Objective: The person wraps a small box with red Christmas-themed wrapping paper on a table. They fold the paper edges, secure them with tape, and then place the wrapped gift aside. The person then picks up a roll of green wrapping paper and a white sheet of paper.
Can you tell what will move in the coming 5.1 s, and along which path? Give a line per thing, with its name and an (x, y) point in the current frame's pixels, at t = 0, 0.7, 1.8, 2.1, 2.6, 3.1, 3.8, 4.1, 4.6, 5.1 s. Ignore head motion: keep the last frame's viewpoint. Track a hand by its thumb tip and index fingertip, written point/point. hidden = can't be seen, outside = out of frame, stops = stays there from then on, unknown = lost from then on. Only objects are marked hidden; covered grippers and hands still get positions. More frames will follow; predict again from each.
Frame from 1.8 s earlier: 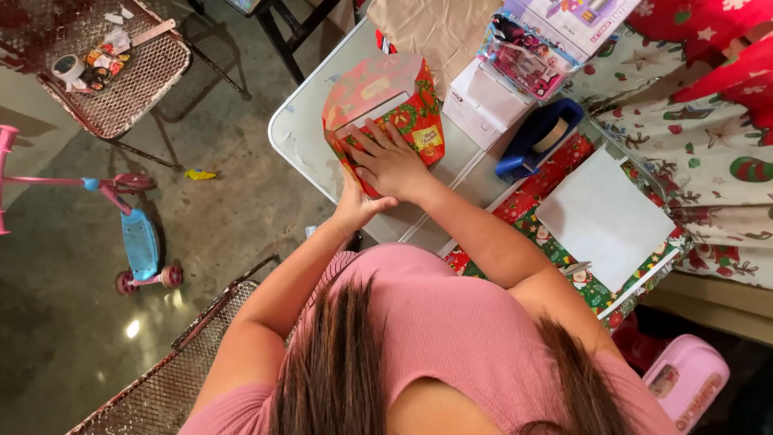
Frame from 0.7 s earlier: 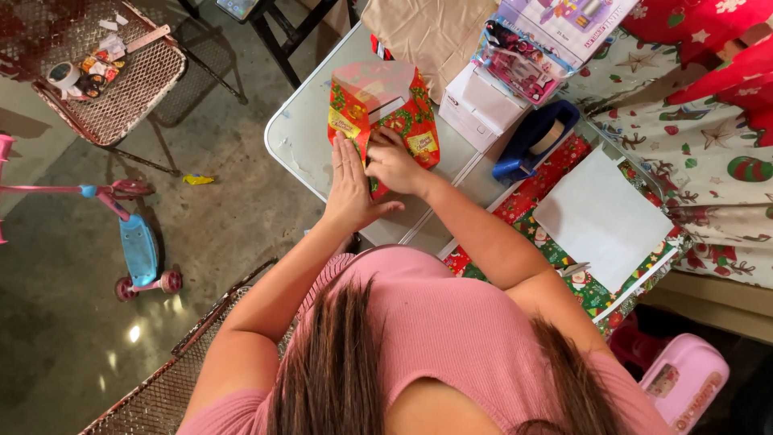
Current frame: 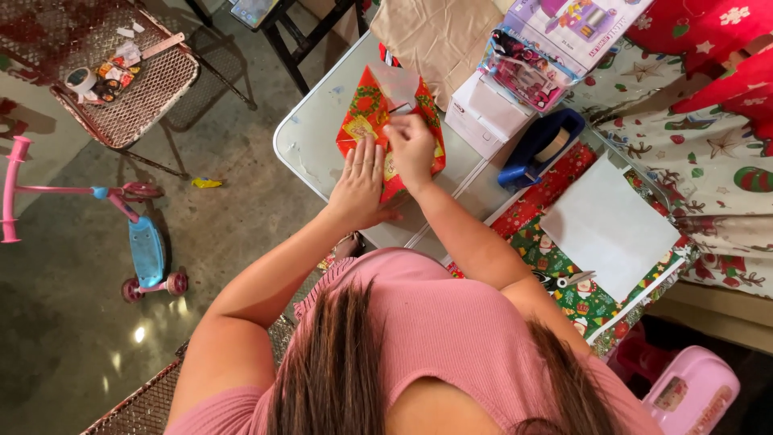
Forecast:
left hand: (400, 226)/(380, 149) (378, 170)/(400, 142) (365, 139)/(366, 148) (369, 131)/(370, 134) (353, 140)/(345, 150) (367, 116)/(363, 119) (343, 134)/(338, 139) (375, 94)/(358, 100) (343, 141)/(342, 148) (378, 85)/(395, 67)
right hand: (386, 128)/(391, 120) (375, 190)/(371, 186) (357, 157)/(369, 129) (355, 154)/(379, 121) stops

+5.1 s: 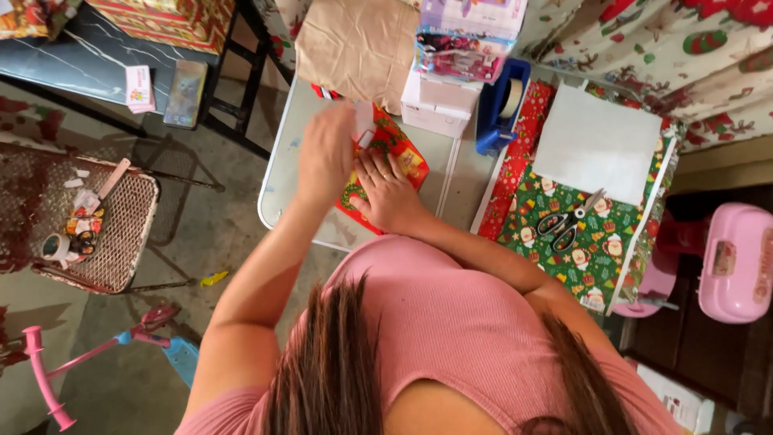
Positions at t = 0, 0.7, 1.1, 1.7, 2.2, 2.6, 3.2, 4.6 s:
small box in red Christmas wrapping paper: (379, 163) (366, 166) (363, 167) (362, 177) (370, 177) (370, 176) (370, 180) (364, 177)
left hand: (346, 131)/(353, 108) (402, 188)/(394, 149) (390, 176)/(380, 149) (368, 179)/(366, 180) (353, 172)/(334, 166) (351, 177)/(335, 173) (336, 179)/(321, 171) (377, 171)/(376, 150)
right hand: (351, 199)/(355, 160) (392, 150)/(396, 170) (387, 154)/(374, 135) (375, 173)/(366, 149) (365, 198)/(354, 177) (355, 188)/(357, 148) (351, 209)/(341, 181) (342, 190)/(349, 188)

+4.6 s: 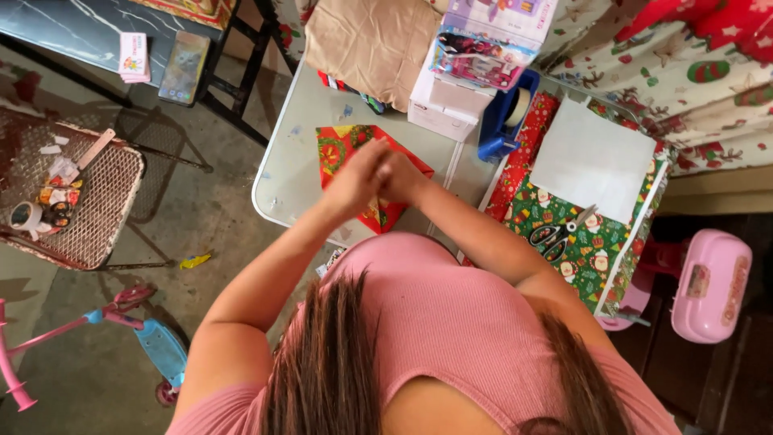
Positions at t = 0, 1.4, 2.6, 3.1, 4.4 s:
small box in red Christmas wrapping paper: (372, 173) (379, 172) (377, 172) (378, 173) (388, 168)
left hand: (386, 168)/(386, 146) (394, 188)/(374, 153) (394, 189)/(375, 154) (381, 183)/(372, 156) (370, 186)/(365, 153)
right hand: (350, 185)/(356, 183) (366, 143)/(350, 135) (326, 148)/(319, 139) (339, 149)/(312, 135) (408, 115)/(403, 118)

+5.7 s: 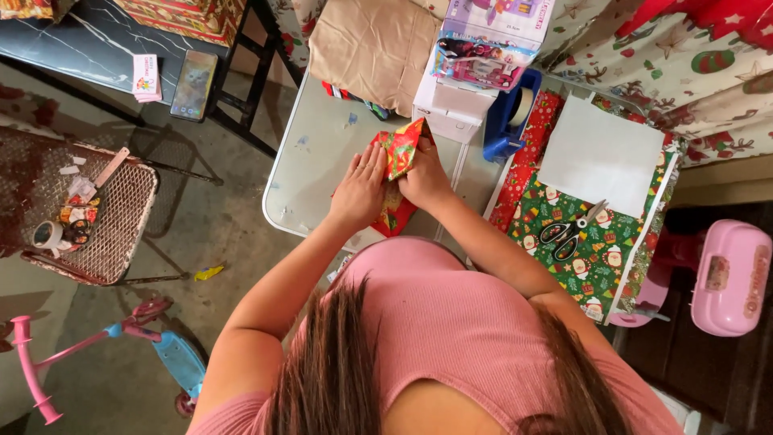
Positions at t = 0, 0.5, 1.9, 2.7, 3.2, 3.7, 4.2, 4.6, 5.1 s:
left hand: (384, 187)/(385, 150) (394, 186)/(382, 139) (411, 192)/(422, 166) (412, 213)/(423, 213) (389, 136)/(392, 131) (391, 143)/(399, 129) (409, 145)/(414, 129) (426, 133)/(429, 122) (420, 147)/(427, 132)
right hand: (394, 169)/(393, 142) (420, 123)/(421, 123) (442, 114)/(443, 115) (368, 174)/(351, 169) (384, 190)/(380, 162) (390, 188)/(385, 161) stops

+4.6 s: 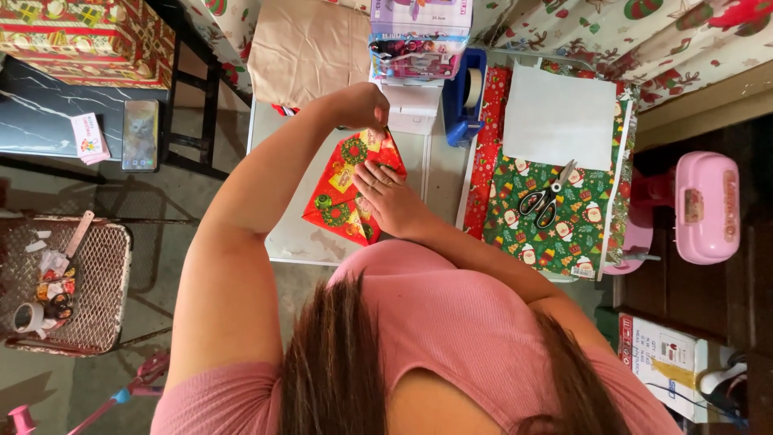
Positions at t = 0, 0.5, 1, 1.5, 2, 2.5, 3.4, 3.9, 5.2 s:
left hand: (383, 140)/(384, 128) (380, 155)/(384, 138) (398, 164)/(399, 152) (379, 151)/(389, 131) (347, 151)/(350, 154) (350, 171)/(358, 157) (361, 177)/(352, 175) (354, 205)/(354, 160) (338, 165)/(335, 159)
right hand: (361, 202)/(349, 177) (361, 202)/(351, 176) (361, 202)/(350, 176) (360, 203)/(350, 177) (384, 171)/(393, 174) (381, 171)/(380, 169) (376, 160)/(372, 158) (360, 201)/(353, 143) (371, 148)/(363, 153)

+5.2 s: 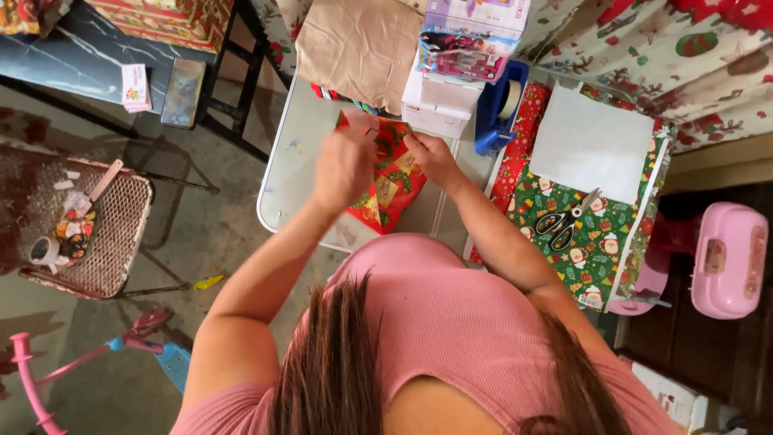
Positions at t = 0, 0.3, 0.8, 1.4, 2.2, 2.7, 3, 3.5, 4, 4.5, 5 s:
small box in red Christmas wrapping paper: (380, 170) (372, 173) (367, 179) (367, 179) (372, 181) stops
left hand: (370, 151)/(368, 145) (382, 171)/(381, 140) (383, 168)/(367, 142) (349, 168)/(341, 172) (329, 162)/(319, 161) (339, 143)/(333, 145) (353, 162)/(351, 158) (340, 182)/(354, 150) (386, 207)/(377, 174) (364, 177)/(371, 165) (372, 190)/(378, 164)
right hand: (403, 141)/(395, 145) (394, 147)/(385, 138) (379, 178)/(372, 155) (369, 157)/(366, 155) (363, 167)/(350, 172) (355, 175)/(335, 189) (352, 171)/(345, 174) (376, 169)/(366, 172) (371, 167)/(362, 155) (378, 180)/(372, 175) (435, 161)/(429, 155)

